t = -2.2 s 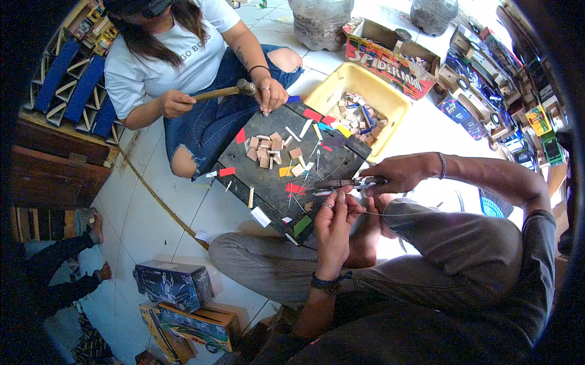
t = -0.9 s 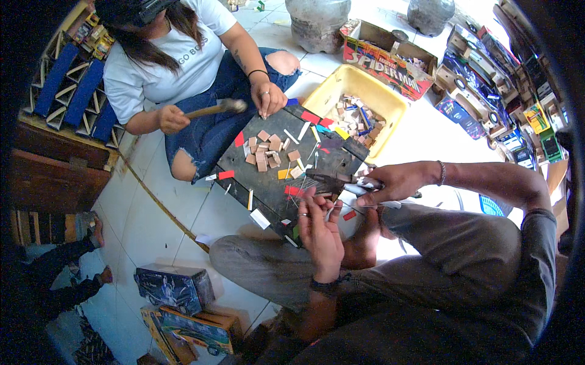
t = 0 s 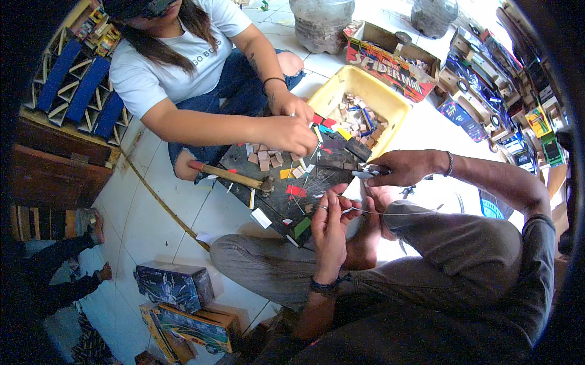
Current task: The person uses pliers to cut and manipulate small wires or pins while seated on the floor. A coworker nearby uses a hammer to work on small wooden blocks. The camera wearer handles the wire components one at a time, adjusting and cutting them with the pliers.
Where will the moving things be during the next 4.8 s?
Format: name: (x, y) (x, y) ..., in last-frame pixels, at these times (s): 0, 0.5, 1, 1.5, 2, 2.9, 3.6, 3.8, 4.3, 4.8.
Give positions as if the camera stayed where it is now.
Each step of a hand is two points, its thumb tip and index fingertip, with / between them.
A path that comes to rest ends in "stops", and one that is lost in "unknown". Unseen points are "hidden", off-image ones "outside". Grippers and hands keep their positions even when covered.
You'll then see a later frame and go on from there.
metal pliers: (358, 170) (355, 183) (354, 182) (354, 184) (354, 186) (350, 191) (349, 189) (351, 185) (364, 197) (353, 192)
long thin metal wire: (373, 213) (378, 217) (379, 217) (379, 217) (379, 216) (380, 218) (381, 216) (379, 217) (360, 223) (369, 219)
left hand: (332, 196)/(344, 188) (339, 197)/(354, 192) (340, 198)/(353, 191) (338, 198)/(352, 193) (337, 198)/(352, 193) (338, 201)/(350, 196) (334, 202)/(347, 196) (335, 203)/(345, 193) (309, 201)/(312, 186) (326, 203)/(323, 190)
right hand: (369, 186)/(370, 181) (362, 201)/(363, 197) (360, 200)/(360, 195) (361, 204)/(367, 199) (359, 204)/(372, 203) (363, 207)/(366, 201) (355, 201)/(358, 189) (356, 200)/(357, 198) (377, 228)/(373, 225) (365, 216)/(369, 216)

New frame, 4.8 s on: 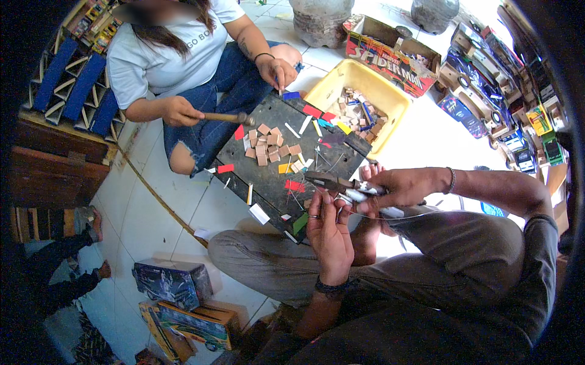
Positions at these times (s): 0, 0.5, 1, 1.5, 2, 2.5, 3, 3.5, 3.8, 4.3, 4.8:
long thin metal wire: (369, 214) (377, 222) (378, 223) (378, 224) (378, 224) (377, 221) (377, 217) (349, 204) (366, 209) (375, 217) (376, 218)
left hand: (325, 199)/(322, 185) (329, 197)/(329, 184) (329, 196)/(335, 187) (330, 199)/(332, 195) (329, 199)/(333, 195) (324, 200)/(327, 195) (319, 201)/(326, 196) (302, 195)/(300, 188) (333, 201)/(319, 185) (334, 200)/(329, 187) (334, 198)/(332, 187)
right hand: (366, 212)/(369, 212) (363, 193)/(356, 182) (360, 195)/(351, 176) (360, 198)/(355, 182) (354, 200)/(355, 192) (351, 205)/(363, 196) (350, 194)/(352, 189) (371, 219)/(378, 218) (364, 214)/(361, 206) (364, 198)/(363, 193) (362, 199)/(352, 183)

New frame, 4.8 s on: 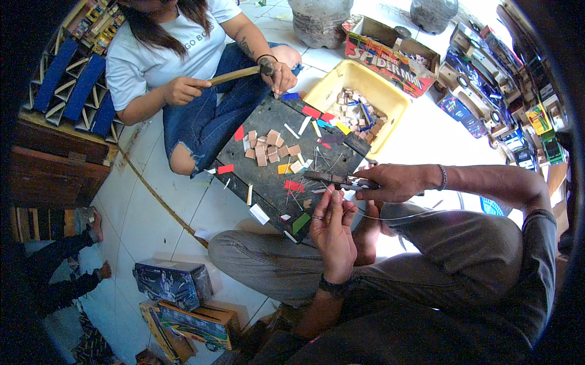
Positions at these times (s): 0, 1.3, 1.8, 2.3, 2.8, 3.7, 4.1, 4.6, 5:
metal pliers: (351, 182) (343, 189) (353, 182) (355, 180) (359, 174) (351, 178) (350, 179) (351, 181) (346, 186)
long thin metal wire: (375, 218) (376, 217) (354, 208) (370, 204) (377, 209) (375, 212) stops
left hand: (333, 198)/(331, 187) (329, 205)/(326, 194) (316, 200)/(310, 190) (335, 196)/(334, 184) (336, 195)/(335, 182) (335, 195)/(337, 185) (334, 196)/(337, 186) (335, 196)/(338, 187) (333, 203)/(335, 193)
right hand: (361, 199)/(351, 183) (351, 207)/(354, 191) (361, 206)/(365, 203) (363, 203)/(359, 201) (366, 187)/(361, 179) (358, 194)/(347, 178) (358, 194)/(359, 191) (359, 197)/(357, 190) (354, 203)/(364, 195)

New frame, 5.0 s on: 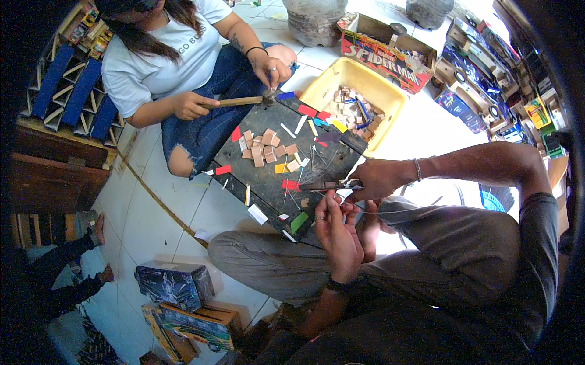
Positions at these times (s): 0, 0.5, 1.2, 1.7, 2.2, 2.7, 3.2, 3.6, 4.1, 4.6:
metal pliers: (344, 184) (354, 180) (356, 168) (356, 174) (354, 180) (352, 178) (348, 182) (347, 192) (359, 179) (355, 180)
long thin metal wire: (373, 213) (357, 206) (364, 204) (365, 207) (366, 209) (366, 210) (368, 213) (368, 212) (344, 199) (346, 200)
left hand: (330, 202)/(333, 191) (321, 197)/(321, 186) (331, 191)/(325, 178) (332, 191)/(330, 187) (330, 191)/(329, 186) (330, 192)/(328, 187) (327, 197)/(326, 191) (327, 200)/(327, 194) (308, 193)/(307, 187) (318, 187)/(316, 183)
right hand: (352, 201)/(362, 193) (363, 205)/(366, 200) (362, 184)/(364, 176) (360, 190)/(354, 178) (361, 195)/(354, 179) (358, 194)/(357, 182) (352, 200)/(355, 189) (355, 205)/(363, 192) (365, 210)/(365, 204) (361, 209)/(358, 201)

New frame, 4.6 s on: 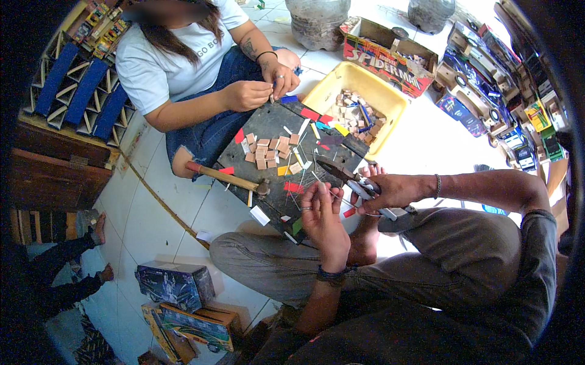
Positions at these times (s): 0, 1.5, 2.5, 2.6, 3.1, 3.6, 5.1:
metal pliers: (356, 182) (359, 178) (356, 179) (356, 180) (355, 181) (349, 183) (367, 192)
long thin metal wire: (347, 203) (363, 211) (363, 210) (363, 210) (362, 211) (361, 212) (363, 206)
left hand: (320, 189)/(318, 185) (349, 201)/(336, 187) (350, 202)/(334, 186) (349, 202)/(334, 186) (351, 203)/(335, 187) (348, 206)/(332, 192) (357, 203)/(357, 200)
right hand: (362, 212)/(359, 204) (363, 190)/(364, 184) (361, 190)/(365, 185) (361, 191)/(365, 184) (359, 196)/(365, 185) (355, 199)/(362, 186) (377, 203)/(373, 194)

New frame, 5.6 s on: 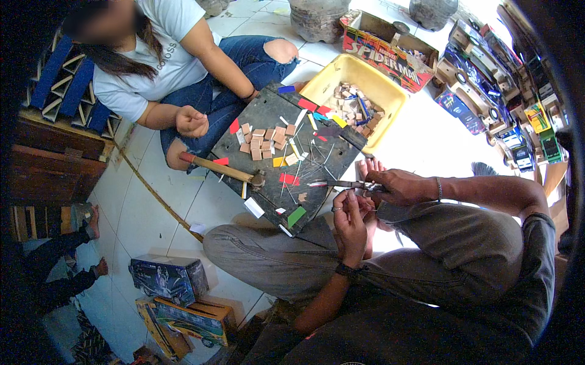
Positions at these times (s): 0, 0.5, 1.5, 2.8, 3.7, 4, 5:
metal pliers: (365, 186) (355, 189) (366, 178) (394, 161) (437, 156) (443, 147) (479, 138)
long thin metal wire: (360, 201) (359, 204) (359, 190) (368, 192) hidden hidden hidden
left hand: (351, 196)/(354, 192) (346, 202)/(346, 198) (361, 197)/(367, 196) (367, 195)/(369, 188) (386, 216)/(390, 210) (388, 209)/(390, 203) (384, 207)/(387, 202)
right hand: (375, 195)/(372, 188) (368, 200)/(368, 184) (369, 189)/(369, 181) (399, 166)/(391, 154) (437, 165)/(443, 157) (441, 157)/(445, 148) (475, 144)/(482, 146)

